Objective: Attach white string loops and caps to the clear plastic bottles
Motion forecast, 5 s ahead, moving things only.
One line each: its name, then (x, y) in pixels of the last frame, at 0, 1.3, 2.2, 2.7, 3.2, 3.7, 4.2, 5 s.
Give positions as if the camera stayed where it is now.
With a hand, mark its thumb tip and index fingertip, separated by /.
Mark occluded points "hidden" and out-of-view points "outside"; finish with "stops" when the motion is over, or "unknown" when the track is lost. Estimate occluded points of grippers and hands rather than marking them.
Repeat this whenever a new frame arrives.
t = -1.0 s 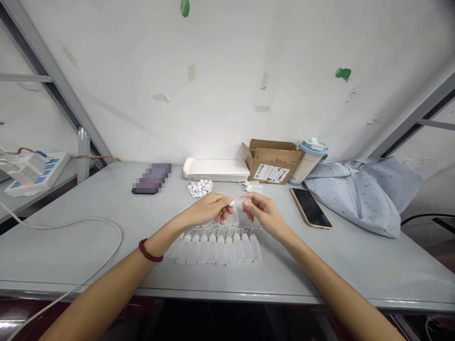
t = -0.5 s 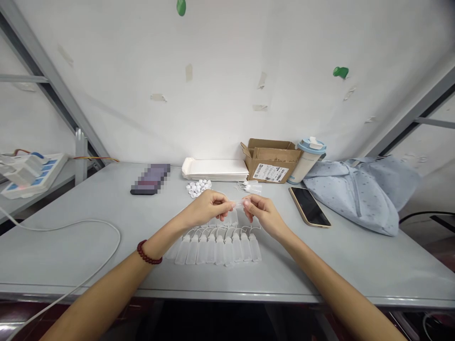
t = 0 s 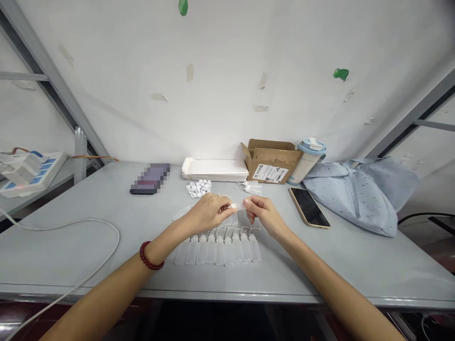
clear plastic needle-tip bottle: (241, 206) (249, 195) (254, 197) stops
clear plastic needle-tip bottle: (234, 219) (234, 219) (234, 219) (234, 219) (235, 216) (235, 212) (239, 209) (244, 209)
small white cap: (234, 206) (242, 192) (246, 195) (247, 194) (248, 193) (248, 193) hidden hidden
small white cap: hidden hidden hidden hidden (210, 200) (209, 199) (227, 198) (232, 206)
left hand: (237, 209)/(225, 217) (214, 192)/(213, 200) (204, 194)/(212, 195) (207, 197)/(209, 202) (206, 201)/(213, 202) (209, 200)/(210, 201) (231, 201)/(229, 201) (235, 209)/(232, 213)
right hand: (244, 199)/(251, 213) (252, 191)/(251, 194) (255, 199)/(254, 195) (249, 199)/(246, 201) (236, 217)/(231, 223) (237, 213)/(232, 216) (241, 215)/(236, 216) (248, 215)/(247, 216)

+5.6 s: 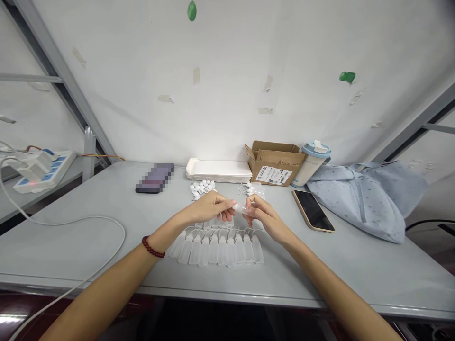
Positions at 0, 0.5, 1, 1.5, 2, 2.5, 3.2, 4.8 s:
clear plastic needle-tip bottle: (244, 210) (245, 211) (244, 211) (242, 209) (242, 207) (242, 205) (241, 205) (255, 193)
small white cap: (235, 207) (237, 206) (235, 206) (234, 206) (234, 204) (234, 202) (233, 205) (248, 190)
left hand: (240, 203)/(233, 219) (239, 207)/(238, 214) (238, 209)/(238, 212) (238, 202)/(230, 214) (237, 204)/(232, 213) (237, 197)/(233, 211) (238, 200)/(232, 216) (204, 186)/(208, 190)
right hand: (248, 209)/(250, 210) (247, 209)/(249, 211) (246, 209)/(249, 209) (243, 209)/(246, 208) (243, 208)/(240, 207) (244, 206)/(242, 203) (249, 201)/(241, 201) (261, 191)/(257, 192)

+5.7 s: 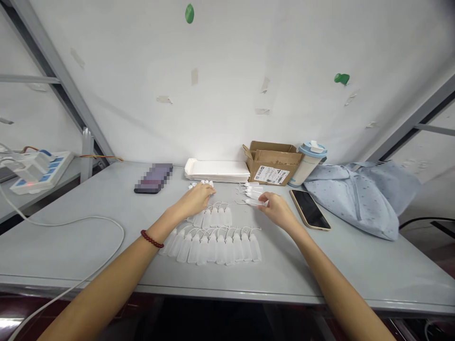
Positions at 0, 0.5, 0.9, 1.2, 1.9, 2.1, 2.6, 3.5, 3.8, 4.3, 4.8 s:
clear plastic needle-tip bottle: (228, 217) (228, 217) (228, 217) (228, 217) (238, 212) (239, 212) (239, 215) (237, 211) (237, 211) (238, 212) (242, 210)
small white cap: hidden hidden hidden hidden (222, 199) (226, 201) (230, 202) (230, 203) stops
left hand: (209, 194)/(217, 196) (205, 198)/(219, 198) (203, 200)/(219, 196) (203, 200)/(220, 197) (226, 199)/(223, 200) (229, 202)/(227, 201) (232, 203)/(232, 206) (232, 202)/(230, 209) (231, 202)/(232, 207) (231, 203)/(232, 208) (233, 206)/(235, 205)
right hand: (260, 206)/(259, 202) (244, 207)/(239, 207) (235, 219)/(226, 218) (236, 217)/(225, 218) (238, 216)/(233, 211) (239, 216)/(235, 213) (240, 219)/(239, 220) (238, 213)/(234, 203) (239, 213)/(234, 205) (239, 212)/(236, 205) (243, 206)/(244, 204)

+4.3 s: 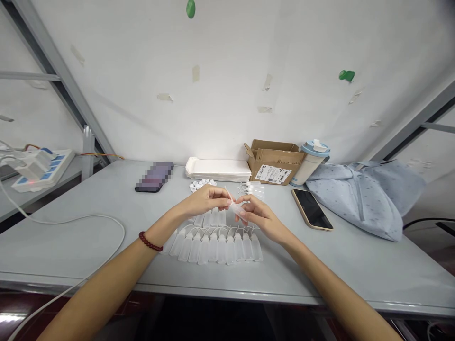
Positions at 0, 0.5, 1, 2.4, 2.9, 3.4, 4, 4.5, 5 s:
clear plastic needle-tip bottle: (240, 211) (243, 210) (243, 208) (240, 202) (241, 201) (242, 203) (242, 203) (242, 201) (253, 197)
small white cap: (232, 204) (234, 203) (233, 202) (232, 200) (233, 201) (233, 203) (235, 203) (234, 201) (245, 194)
left hand: (232, 202)/(233, 207) (234, 205)/(236, 205) (236, 204)/(235, 209) (235, 199)/(231, 206) (236, 196)/(232, 211) (236, 207)/(232, 207) (239, 204)/(232, 215) (238, 204)/(229, 216) (217, 187)/(218, 193)
right hand: (240, 211)/(237, 205) (244, 205)/(245, 203) (245, 204)/(247, 202) (247, 200)/(244, 199) (249, 198)/(245, 198) (249, 199)/(248, 204) (249, 197)/(249, 205) (249, 196)/(250, 203) (253, 197)/(258, 197)

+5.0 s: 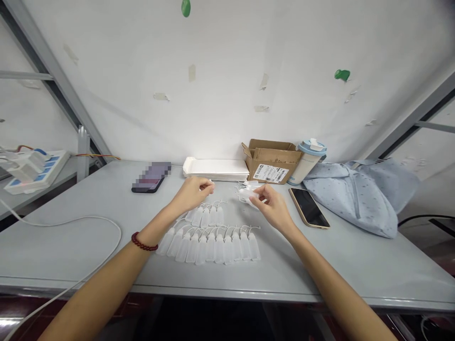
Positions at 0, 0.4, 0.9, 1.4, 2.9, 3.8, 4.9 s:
clear plastic needle-tip bottle: (250, 196) (251, 205) (254, 207) (253, 202) (251, 200) hidden hidden
clear plastic needle-tip bottle: (220, 216) (220, 216) (220, 216) (220, 216) (229, 209) (237, 208) (236, 211)
small white cap: (242, 193) (243, 204) (245, 206) (244, 199) (242, 198) hidden hidden
small white cap: hidden hidden (197, 196) (197, 196) (204, 195) (227, 199) (229, 207)
left hand: (215, 187)/(215, 192) (206, 184)/(207, 189) (192, 196)/(198, 193) (193, 196)/(199, 195) (203, 196)/(204, 198) (228, 200)/(232, 201) (234, 205)/(220, 218)
right hand: (250, 197)/(255, 197) (253, 209)/(254, 206) (254, 213)/(257, 203) (251, 206)/(251, 200) (231, 217)/(225, 220) (235, 211)/(238, 212) (237, 208)/(239, 212)

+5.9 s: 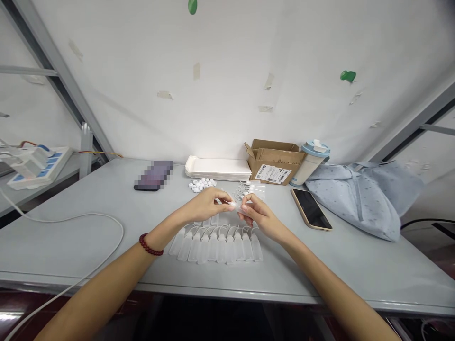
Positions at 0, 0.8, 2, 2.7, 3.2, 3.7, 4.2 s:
small white cap: (232, 205) (233, 204) (232, 199) (235, 203) (235, 202) (238, 199) (241, 202)
left hand: (236, 207)/(235, 211) (237, 202)/(227, 213) (235, 196)/(230, 208) (236, 205)/(222, 214) (234, 204)/(227, 212) (204, 188)/(204, 194) (205, 192)/(216, 191)
right hand: (243, 205)/(244, 209) (240, 206)/(242, 205) (241, 205)/(242, 201) (247, 199)/(246, 206) (246, 197)/(247, 205) (247, 203)/(251, 202) (251, 208)/(252, 206)

